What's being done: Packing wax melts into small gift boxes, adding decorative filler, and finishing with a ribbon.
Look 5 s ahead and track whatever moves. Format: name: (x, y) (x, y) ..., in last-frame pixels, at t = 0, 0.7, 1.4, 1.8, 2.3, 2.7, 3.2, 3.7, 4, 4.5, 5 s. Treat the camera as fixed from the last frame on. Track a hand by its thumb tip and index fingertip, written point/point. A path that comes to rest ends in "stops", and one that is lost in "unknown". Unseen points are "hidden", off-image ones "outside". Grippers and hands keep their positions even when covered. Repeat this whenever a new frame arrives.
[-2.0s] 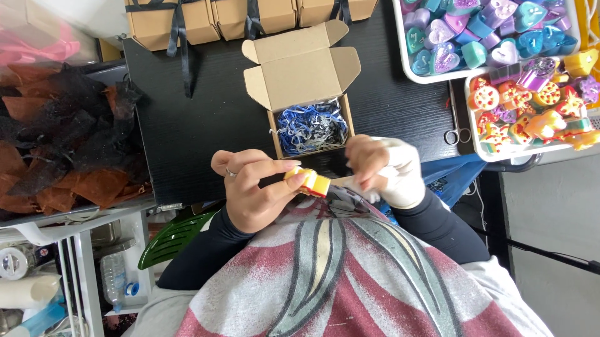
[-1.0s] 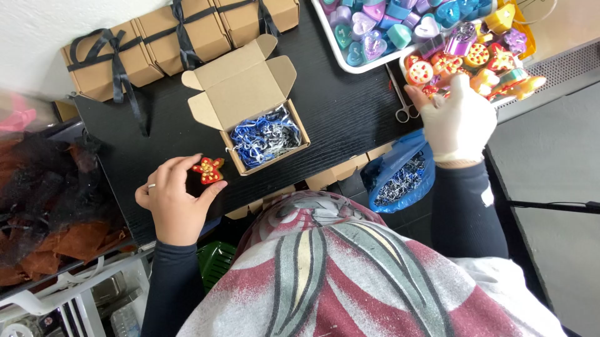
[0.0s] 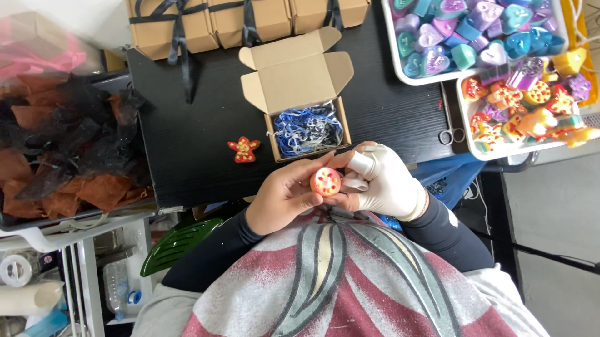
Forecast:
round red and yellow wax melt: (325, 182) (289, 157) (301, 171) (316, 182) (312, 176) (299, 173) (248, 178) (257, 171) stops
white wiping cloth: (354, 183) (305, 158) (336, 134) (314, 167) (312, 191) (323, 183) (382, 114) (411, 97) (409, 107) stops
left hand: (320, 199)/(330, 155) (301, 173)/(288, 142) (308, 190)/(298, 153) (321, 190)/(314, 164) (313, 200)/(313, 158) (307, 189)/(294, 154) (262, 185)/(241, 163) (272, 182)/(231, 151) (180, 169)/(161, 159) (121, 139)/(114, 127) (128, 194)/(97, 193)
right hand: (331, 207)/(331, 167) (316, 172)/(314, 131) (349, 144)/(350, 110) (334, 190)/(307, 153) (328, 185)/(300, 167) (318, 180)/(315, 187) (366, 137)/(387, 110) (388, 123)/(418, 93) (385, 128)/(386, 104) (378, 125)/(367, 110) (365, 125)/(355, 113)

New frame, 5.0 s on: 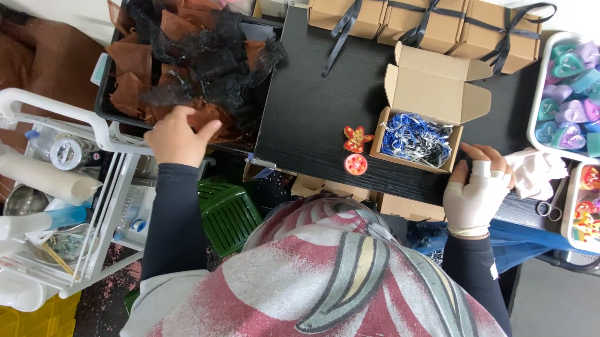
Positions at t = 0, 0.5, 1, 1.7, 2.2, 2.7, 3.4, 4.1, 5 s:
brown organza drawstring bag: hidden hidden hidden hidden (217, 112) (216, 95) (135, 127) (387, 188) (386, 224)
brown organza drawstring bag: (202, 116) (188, 95) (191, 119) hidden hidden hidden hidden hidden hidden
left hand: (213, 125)/(189, 111) (184, 99)/(176, 100) (188, 110)/(193, 109) (226, 126)/(223, 123) (212, 106)/(204, 107) (204, 91)/(202, 93) (111, 132)/(122, 127) (385, 182)/(375, 180) (384, 209)/(382, 191)
right hand: (465, 166)/(463, 152) (454, 164)/(460, 152) (451, 163)/(459, 152) (450, 165)/(459, 153) (450, 166)/(459, 154) (448, 166)/(458, 153) (452, 162)/(458, 153) (394, 203)/(423, 180) (391, 210)/(398, 207)

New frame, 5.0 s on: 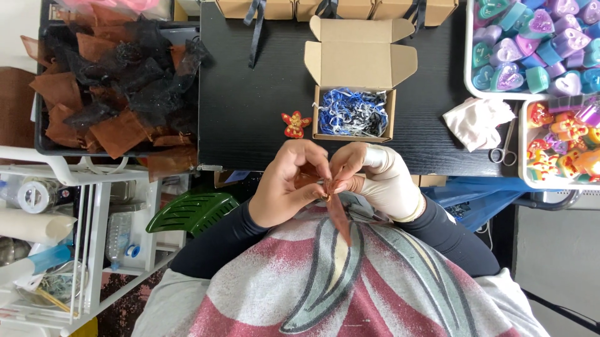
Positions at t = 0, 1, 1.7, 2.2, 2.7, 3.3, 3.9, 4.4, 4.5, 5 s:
round red and yellow wax melt: (301, 145) (301, 145) (301, 145) (308, 150) (350, 166) (345, 164) (348, 157) (337, 159) (334, 161) (334, 164)
brown organza drawstring bag: (335, 204) (302, 196) (261, 163) (285, 164) (327, 169) (327, 164) (332, 166) (330, 165) (330, 165) (335, 165)
left hand: (328, 190)/(324, 172) (299, 200)/(317, 143) (271, 172)/(264, 144) (288, 176)/(284, 149) (332, 183)/(333, 154) (336, 180)/(332, 147) (339, 183)/(338, 143) (333, 177)/(338, 141) (332, 178)/(339, 141) (347, 178)/(341, 136)
right hand: (338, 189)/(344, 185) (328, 210)/(345, 204) (304, 171)/(328, 149) (303, 164)/(317, 143) (346, 181)/(363, 155) (341, 181)/(352, 152) (349, 169)/(354, 151) (339, 176)/(350, 150) (339, 177)/(349, 151) (332, 190)/(344, 153)

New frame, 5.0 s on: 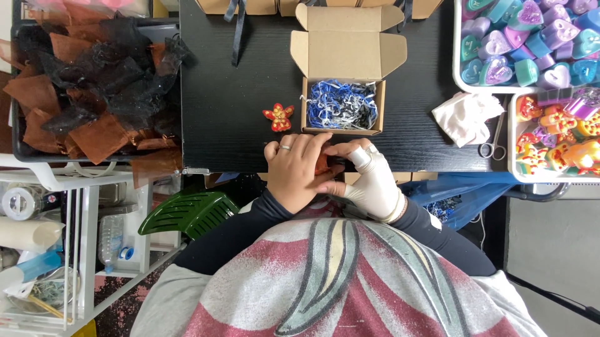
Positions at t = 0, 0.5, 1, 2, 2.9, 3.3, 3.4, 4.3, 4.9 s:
red and yellow angel wax melt: (278, 117) (278, 117) (278, 117) (278, 117) (278, 117) (278, 117) (278, 117) (337, 167) (368, 180)
round red and yellow wax melt: (322, 163) (332, 156) (328, 161) (321, 162) (363, 112) (354, 116) (354, 115) (357, 111) (357, 111)
brown organza drawstring bag: (322, 164) (330, 151) (328, 153) (323, 158) (365, 107) (356, 112) (357, 110) (360, 105) (360, 105)
brown organza drawstring bag: hidden hidden hidden (233, 139) hidden hidden hidden (313, 171) (310, 168)
left hand: (336, 176)/(327, 134) (332, 157)/(320, 131) (324, 150)/(328, 132) (299, 145)/(295, 143) (293, 146)/(292, 141) (288, 138)/(269, 116) (290, 137)/(263, 105) (337, 182)/(326, 143) (289, 150)/(311, 118)
right hand: (321, 189)/(331, 151) (349, 146)/(349, 137) (349, 166)/(343, 165) (367, 158)/(372, 148) (376, 96)/(389, 93) (359, 105)/(366, 93) (362, 105)/(373, 93) (336, 189)/(329, 132) (374, 201)/(351, 163)

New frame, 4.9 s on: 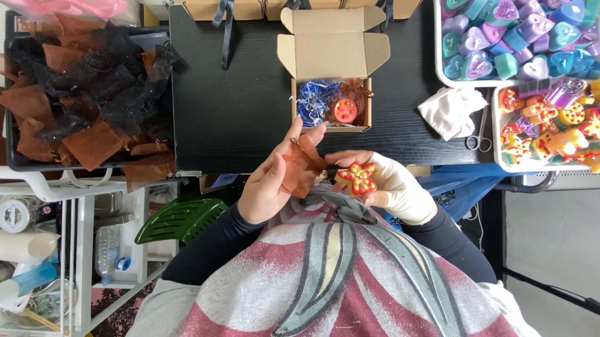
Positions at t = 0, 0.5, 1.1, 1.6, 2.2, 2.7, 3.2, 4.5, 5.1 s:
red and yellow angel wax melt: (358, 178) (358, 165) (349, 176) (355, 167) (347, 157) (334, 157) (326, 161) (309, 168) (308, 166)
brown organza drawstring bag: (302, 168) (317, 177) (315, 195) (329, 169) (329, 162) (328, 159) (327, 161) (317, 158) (316, 157)
left hand: (280, 152)/(302, 120) (308, 191)/(308, 132) (304, 216)/(324, 147) (326, 184)/(335, 128) (328, 178)/(338, 126) (337, 179)/(334, 122) (340, 176)/(334, 119) (316, 144)/(320, 124) (301, 131)/(298, 120)
right hand: (365, 199)/(342, 163) (363, 181)/(347, 153) (350, 200)/(340, 163) (346, 197)/(350, 151) (343, 185)/(345, 139) (336, 178)/(349, 146) (329, 184)/(337, 147) (325, 168)/(331, 157) (336, 170)/(353, 164)

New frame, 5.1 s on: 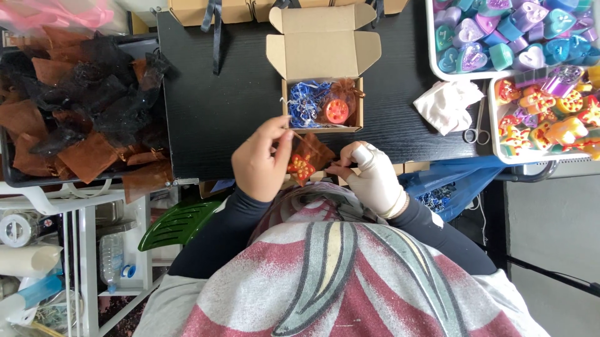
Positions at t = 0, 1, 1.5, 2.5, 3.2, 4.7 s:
red and yellow angel wax melt: (301, 168) (314, 173) (310, 119) (306, 125) (301, 124) (299, 123)
brown organza drawstring bag: (308, 158) (315, 168) (313, 115) (306, 123) (302, 122) (301, 121)
open cardboard box with blue shredded filler: (322, 104) (322, 104) (319, 122) stops
left hand: (292, 133)/(289, 122) (292, 146)/(284, 132) (298, 156)/(296, 146) (307, 142)/(296, 113) (300, 143)/(291, 119) (307, 153)/(289, 136)
right hand: (330, 170)/(347, 163) (324, 162)/(343, 162) (331, 109)/(346, 104) (322, 116)/(319, 105) (328, 152)/(341, 136) (356, 117)/(379, 92)

